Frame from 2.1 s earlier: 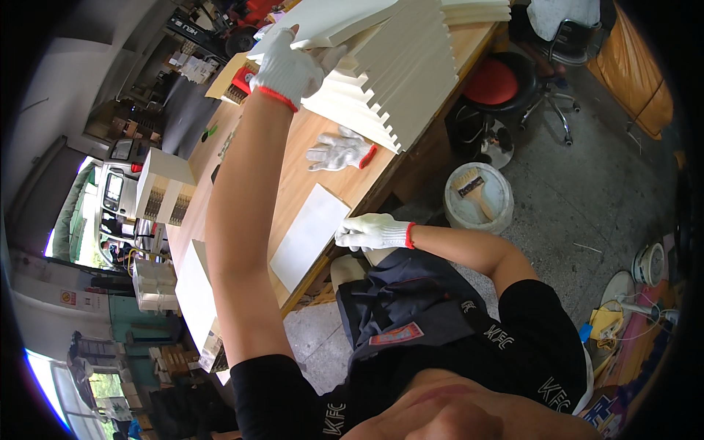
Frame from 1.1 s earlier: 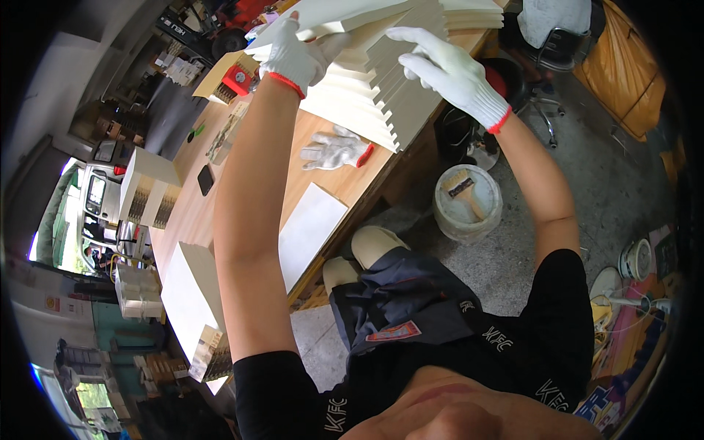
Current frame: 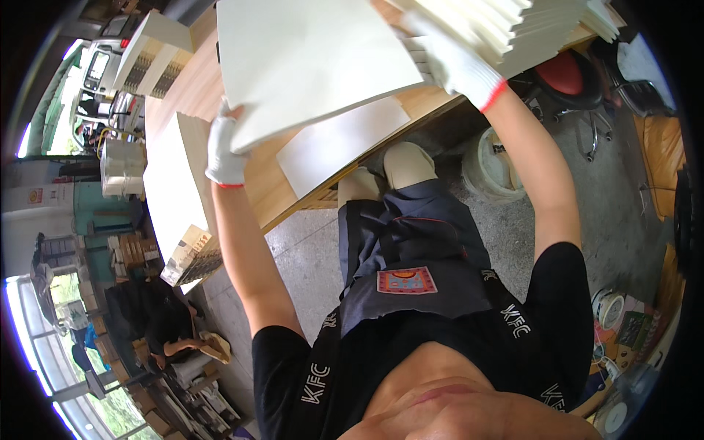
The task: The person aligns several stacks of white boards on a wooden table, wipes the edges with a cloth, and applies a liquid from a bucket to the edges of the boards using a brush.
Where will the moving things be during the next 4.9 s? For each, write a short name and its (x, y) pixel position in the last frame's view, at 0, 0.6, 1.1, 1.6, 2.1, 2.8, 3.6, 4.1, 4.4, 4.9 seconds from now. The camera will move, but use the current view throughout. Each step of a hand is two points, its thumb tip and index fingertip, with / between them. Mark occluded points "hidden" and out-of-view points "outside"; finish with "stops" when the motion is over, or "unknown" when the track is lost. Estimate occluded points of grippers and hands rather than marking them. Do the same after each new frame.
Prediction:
bundle of white sheets with printed edge: (308, 57) (307, 101) (312, 106) (311, 107) (311, 109) (310, 114) (303, 106) (297, 105) (295, 102) (298, 97)
white rectangular card strip: (341, 143) (341, 143) (339, 156) (342, 154) (341, 160) (344, 161) (349, 152) (342, 160) stops
left hand: (231, 110)/(240, 93) (272, 150)/(266, 149) (307, 186)/(280, 173) (306, 186)/(281, 178) (306, 191)/(280, 175) (306, 194)/(279, 179) (324, 195)/(306, 159) (302, 170)/(305, 161) (298, 154)/(289, 153) (296, 153)/(301, 127)
right hand: (406, 30)/(387, 41) (372, 78)/(382, 76) (390, 113)/(386, 76) (387, 116)/(386, 80) (392, 120)/(387, 82) (390, 123)/(386, 83) (390, 119)/(384, 80) (357, 113)/(356, 101) (343, 115)/(361, 99) (343, 111)/(353, 102)

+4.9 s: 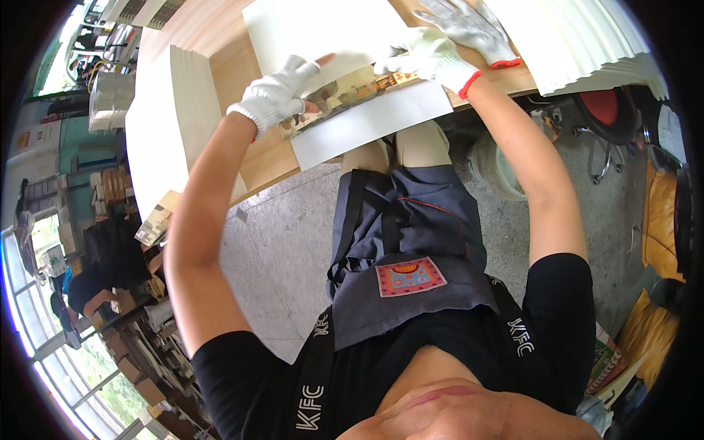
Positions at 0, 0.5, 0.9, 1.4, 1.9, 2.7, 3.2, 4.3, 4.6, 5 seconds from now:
bundle of white sheets with printed edge: (328, 38) (340, 36) (358, 41) (361, 39) (331, 28) (326, 29) (289, 33) (159, 135) (149, 140) (149, 140)
loose white work glove with red cuff: (473, 26) (458, 21) (377, 85) (268, 134) (465, 28) (475, 32) stops
left hand: (311, 101)/(323, 73) (352, 77)/(366, 65) (337, 91)/(351, 78) (372, 76)/(368, 61) (367, 89)/(364, 61) (292, 95)/(301, 85) (238, 119)/(240, 105) (149, 214)/(147, 210) (154, 169)/(123, 155) (542, 16)/outside
right hand: (379, 67)/(391, 59) (452, 25)/outside (408, 91)/(390, 78) (307, 130)/(303, 123) (463, 49)/(449, 27) (410, 17)/(405, 14) outside (185, 119)/(201, 101) (192, 140)/(207, 113) (330, 135)/(342, 116)

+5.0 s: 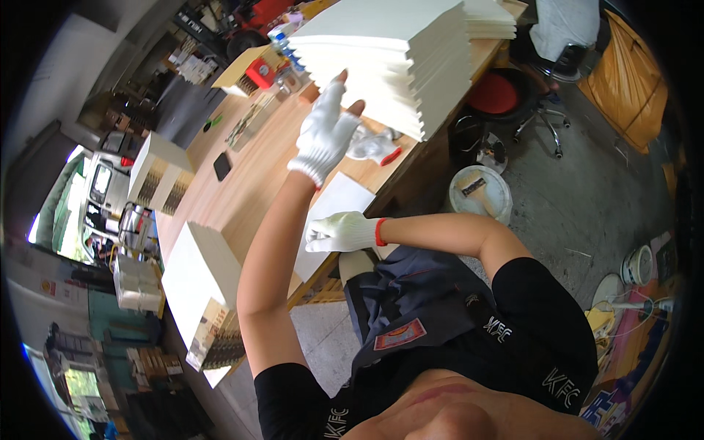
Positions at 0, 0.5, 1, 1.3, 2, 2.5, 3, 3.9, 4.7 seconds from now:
bundle of white sheets with printed edge: (374, 16) (378, 21) (370, 12) (335, 21) (287, 201) (288, 207) stops
white rectangular card strip: (336, 209) (336, 209) (336, 209) (336, 209) (336, 209) (332, 236) stops
left hand: (351, 111)/(339, 75) (361, 71)/(368, 55) (355, 23)/(361, 25) (313, 38)/(323, 33) (265, 249)/(266, 238) (305, 272)/(280, 264) (305, 270)/(285, 267) (307, 270)/(283, 263) (306, 269)/(279, 261)
right hand: (307, 251)/(314, 240) (352, 225)/(357, 221) (366, 233)/(367, 232) (373, 218)/(374, 223) (330, 170)/(330, 162) (358, 191)/(350, 165) (355, 197)/(346, 169) stops

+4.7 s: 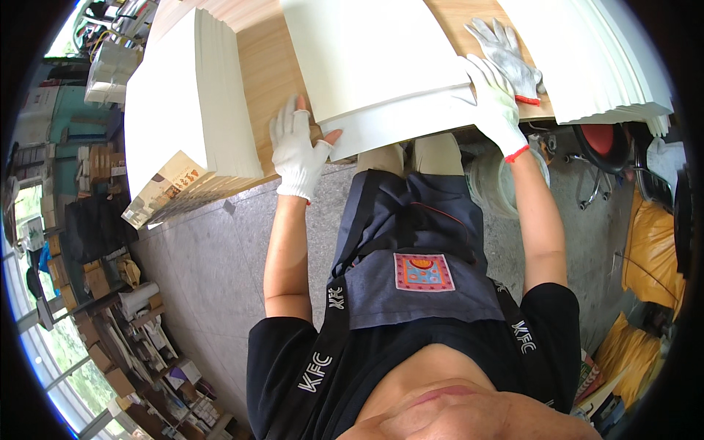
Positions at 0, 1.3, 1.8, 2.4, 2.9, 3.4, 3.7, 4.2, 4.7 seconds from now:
bundle of white sheets with printed edge: (372, 53) (365, 35) (363, 42) (363, 28) (365, 25) (400, 38) (388, 36) (363, 31) (369, 34)
loose white work glove with red cuff: (506, 57) (506, 57) (506, 57) (506, 57) (492, 58) (311, 118) (375, 97) (509, 59) (509, 59)
white rectangular card strip: (396, 122) (400, 104) stops
left hand: (336, 133)/(307, 105) (343, 93)/(337, 88) (343, 100)/(326, 96) (338, 95)/(372, 63) (355, 88)/(400, 73) (389, 87)/(401, 70) (345, 77)/(393, 74) (398, 94)/(427, 84) (330, 90)/(334, 84)
right hand: (455, 95)/(465, 59) (417, 68)/(424, 63) (415, 73)/(434, 66) (414, 71)/(423, 58) (498, 68)/(492, 52) (350, 125)/(346, 120) (398, 112)/(394, 105) (445, 85)/(431, 65) (468, 62)/(455, 44)

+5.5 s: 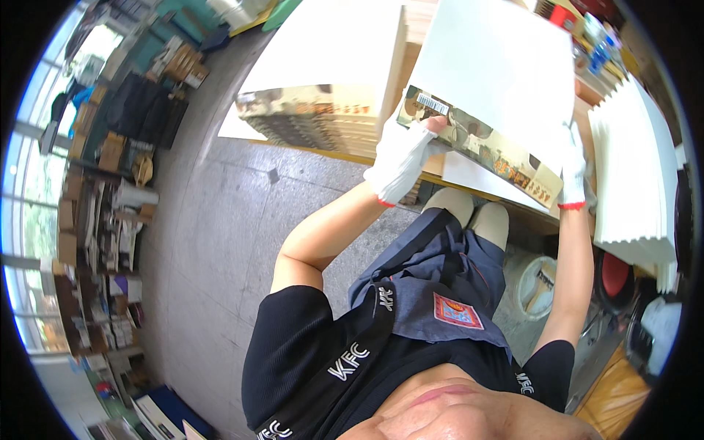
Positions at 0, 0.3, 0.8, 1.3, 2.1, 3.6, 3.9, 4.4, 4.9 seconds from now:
bundle of white sheets with printed edge: (495, 88) (333, 50) (322, 55) (319, 46) stops
bundle of white sheets with printed edge: hidden hidden hidden (678, 208) hidden (510, 116) (508, 120) (503, 122) (509, 125)
left hand: (441, 118)/(433, 103) (240, 85)/(250, 80) (249, 100)/(252, 97) (408, 44)/outside (663, 159)/(657, 165) (435, 150)/(419, 119) (434, 168)/(424, 142) (434, 169)/(423, 145) (438, 169)/(438, 136)
right hand: (563, 120)/(552, 103) (450, 39)/(439, 23) (382, 53)/(398, 53) (420, 102)/(431, 88) (524, 207)/(518, 206) (540, 159)/(550, 151) (525, 188)/(548, 167) stops

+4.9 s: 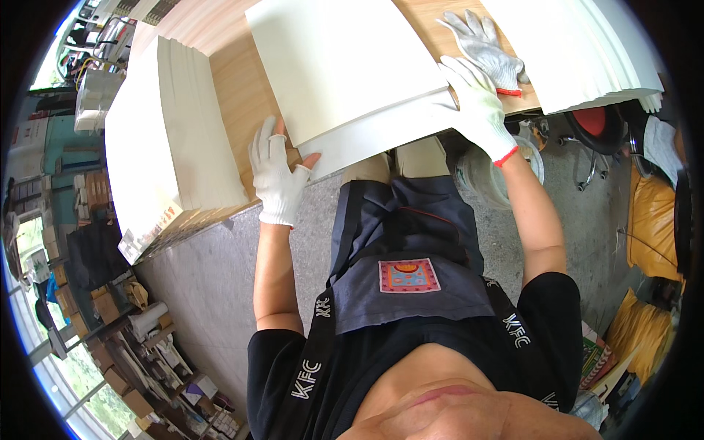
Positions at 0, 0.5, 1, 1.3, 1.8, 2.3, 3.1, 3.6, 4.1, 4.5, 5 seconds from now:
bundle of white sheets with printed edge: (343, 66) (344, 59) (341, 68) (340, 69) (339, 68) (341, 63) (347, 53) (355, 36) (369, 43) (365, 40) (338, 46)
loose white work glove with red cuff: (486, 51) (486, 51) (486, 51) (486, 51) (486, 51) (486, 51) (486, 51) (477, 41) (327, 130) (325, 127) (469, 43)
white rectangular card strip: (378, 133) (383, 130) (374, 133) (376, 134) (383, 128) (390, 125) (377, 131) stops
left hand: (316, 156)/(291, 127) (334, 170)/(323, 124) (312, 155)/(286, 137) (316, 155)/(294, 142) (339, 164)/(323, 126) (324, 143)/(329, 125) (314, 111)/(312, 82) (332, 103)/(384, 76) (373, 92)/(382, 69) (331, 100)/(379, 73) (381, 118)/(389, 94)
right hand: (434, 102)/(444, 65) (432, 100)/(442, 59) (431, 93)/(443, 53) (436, 102)/(444, 65) (435, 102)/(443, 62) (430, 78)/(424, 53) (399, 74)/(409, 65) (479, 51)/(477, 36) (361, 131)/(344, 120) (356, 125)/(351, 118) (438, 67)/(430, 35)

